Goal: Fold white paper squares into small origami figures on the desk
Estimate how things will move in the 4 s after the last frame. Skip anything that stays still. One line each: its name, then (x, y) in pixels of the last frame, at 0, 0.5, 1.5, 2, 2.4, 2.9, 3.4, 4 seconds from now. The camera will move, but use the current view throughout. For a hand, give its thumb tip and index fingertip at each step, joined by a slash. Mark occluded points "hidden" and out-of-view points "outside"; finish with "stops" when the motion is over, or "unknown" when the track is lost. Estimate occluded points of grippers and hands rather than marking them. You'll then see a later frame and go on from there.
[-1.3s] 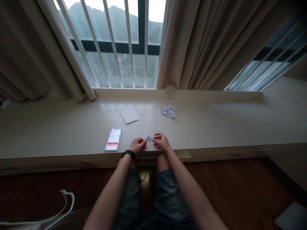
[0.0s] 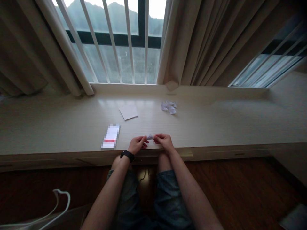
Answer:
small folded white paper: (150, 137) (149, 139) (148, 139) (147, 135) (146, 136) (145, 138) (145, 140) (145, 141)
left hand: (147, 137)/(149, 141) (148, 138)/(148, 136) (147, 140)/(147, 138) (146, 138)/(145, 137) (147, 139)/(143, 131) (143, 138)/(145, 136) stops
right hand: (154, 137)/(154, 137) (153, 139)/(153, 139) (151, 138)/(151, 137) (150, 139)/(146, 137) (150, 140)/(145, 139) (150, 140)/(146, 139) (146, 142)/(145, 141) (148, 144)/(144, 142)

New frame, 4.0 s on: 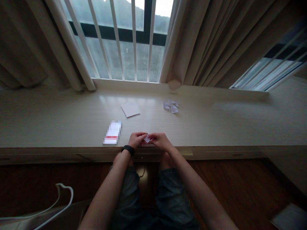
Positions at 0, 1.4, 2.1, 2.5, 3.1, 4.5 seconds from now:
left hand: (148, 135)/(148, 135) (150, 141)/(149, 137) (149, 134)/(147, 136) stops
right hand: (150, 142)/(146, 139) (150, 139)/(152, 135) (149, 140)/(150, 134) (152, 134)/(153, 133) (150, 134)/(151, 136) (150, 138)/(151, 138)

